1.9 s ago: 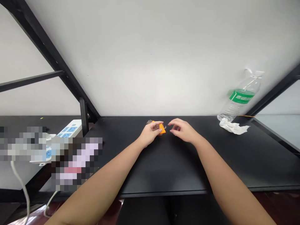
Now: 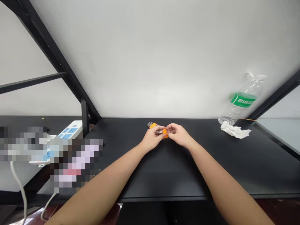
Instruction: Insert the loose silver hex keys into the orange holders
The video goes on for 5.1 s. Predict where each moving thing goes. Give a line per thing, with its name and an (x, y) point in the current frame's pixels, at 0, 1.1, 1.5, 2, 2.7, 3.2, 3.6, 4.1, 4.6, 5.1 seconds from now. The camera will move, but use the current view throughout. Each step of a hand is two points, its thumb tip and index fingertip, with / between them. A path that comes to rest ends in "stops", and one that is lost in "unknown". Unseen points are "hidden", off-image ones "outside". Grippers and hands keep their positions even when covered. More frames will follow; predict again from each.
thin silver hex key: hidden hidden hidden hidden hidden (169, 132) (185, 129) (184, 134) hidden hidden
left hand: (167, 134)/(167, 129) (164, 134)/(166, 128) (166, 134)/(167, 130) (162, 135)/(165, 130) (163, 135)/(166, 130) (166, 136)/(169, 132) (161, 132)/(164, 129) (162, 133)/(164, 129) stops
right hand: (169, 135)/(167, 131) (185, 131)/(182, 130) (169, 134)/(167, 132) (188, 132)/(185, 131) (190, 136)/(186, 137) (169, 133)/(168, 131) (190, 130)/(186, 129) (190, 135)/(187, 136) (188, 140)/(185, 140) (186, 141)/(183, 141)

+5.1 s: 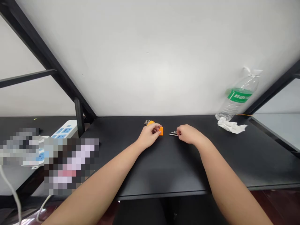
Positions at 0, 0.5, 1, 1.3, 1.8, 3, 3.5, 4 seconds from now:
large silver hex key: (174, 134) (166, 131) (166, 130) (167, 130) (164, 134) (165, 130) (164, 133) (163, 132)
left hand: (159, 132)/(162, 128) (159, 127)/(156, 124) (159, 128)/(159, 122) (160, 129)/(160, 124) (161, 131)/(160, 125) (161, 132)/(159, 130) (162, 134)/(162, 134) (160, 133)/(161, 132)
right hand: (183, 138)/(180, 138) (173, 132)/(173, 133) (174, 130)/(172, 132) (174, 129)/(172, 132) (167, 134)/(164, 131) (171, 130)/(170, 132) (168, 132)/(166, 134) (166, 133)/(165, 135)

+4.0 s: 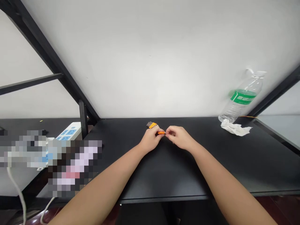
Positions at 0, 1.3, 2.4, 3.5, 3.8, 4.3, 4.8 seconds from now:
silver hex key: hidden (174, 134) (170, 132) (164, 133) hidden hidden hidden
silver hex key: hidden hidden hidden hidden (176, 133) (170, 133) (168, 134)
right hand: (169, 135)/(168, 137) (181, 137)/(179, 138) (177, 135)/(176, 136) (166, 137)/(163, 138) (178, 135)/(174, 135) (178, 139)/(177, 139) (174, 135)/(172, 138)

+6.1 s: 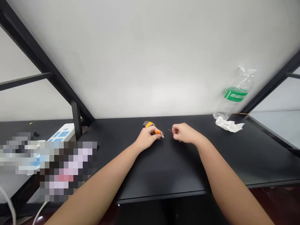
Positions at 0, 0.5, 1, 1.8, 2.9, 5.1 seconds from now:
small silver hex key: (170, 131) (165, 134) (163, 134) (159, 128) hidden hidden
left hand: (161, 137)/(160, 136) (162, 137)/(161, 136) (163, 136)/(162, 138) (157, 130)/(159, 131) (158, 133)/(159, 133) (162, 135)/(163, 135)
right hand: (177, 137)/(176, 137) (171, 137)/(170, 138) (163, 133)/(165, 135) (159, 130)/(160, 128) (182, 135)/(181, 135) unknown

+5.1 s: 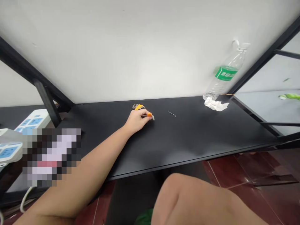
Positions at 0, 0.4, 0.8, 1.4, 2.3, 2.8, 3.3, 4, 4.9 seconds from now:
orange hex key holder: (149, 115) (149, 115) (148, 115) (147, 115) (147, 115) (148, 114) (142, 109) (144, 113) (145, 114)
thin silver hex key: hidden hidden hidden (157, 112) (153, 114) (153, 111) (144, 109) (148, 114) hidden
left hand: (150, 117)/(150, 117) (150, 116)/(151, 117) (150, 117)/(151, 117) (148, 118)/(150, 117) (148, 118)/(150, 117) (149, 116)/(150, 117) (142, 112)/(146, 111) (148, 115)/(146, 116) (146, 118)/(146, 108)

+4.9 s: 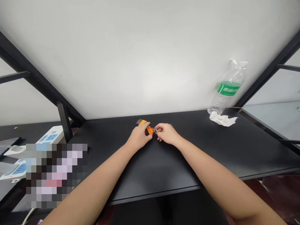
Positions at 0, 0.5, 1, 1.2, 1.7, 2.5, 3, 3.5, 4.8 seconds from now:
large silver hex key: hidden hidden hidden (154, 130) (158, 125) (172, 133) (170, 150) (170, 154) (158, 129)
right hand: (157, 134)/(154, 131) (158, 129)/(155, 127) (154, 130)/(153, 130) (154, 129)/(153, 130) (164, 125)/(161, 124) (170, 128)/(168, 124) (174, 137)/(170, 138) (173, 148)/(165, 150) (165, 128)/(159, 127)

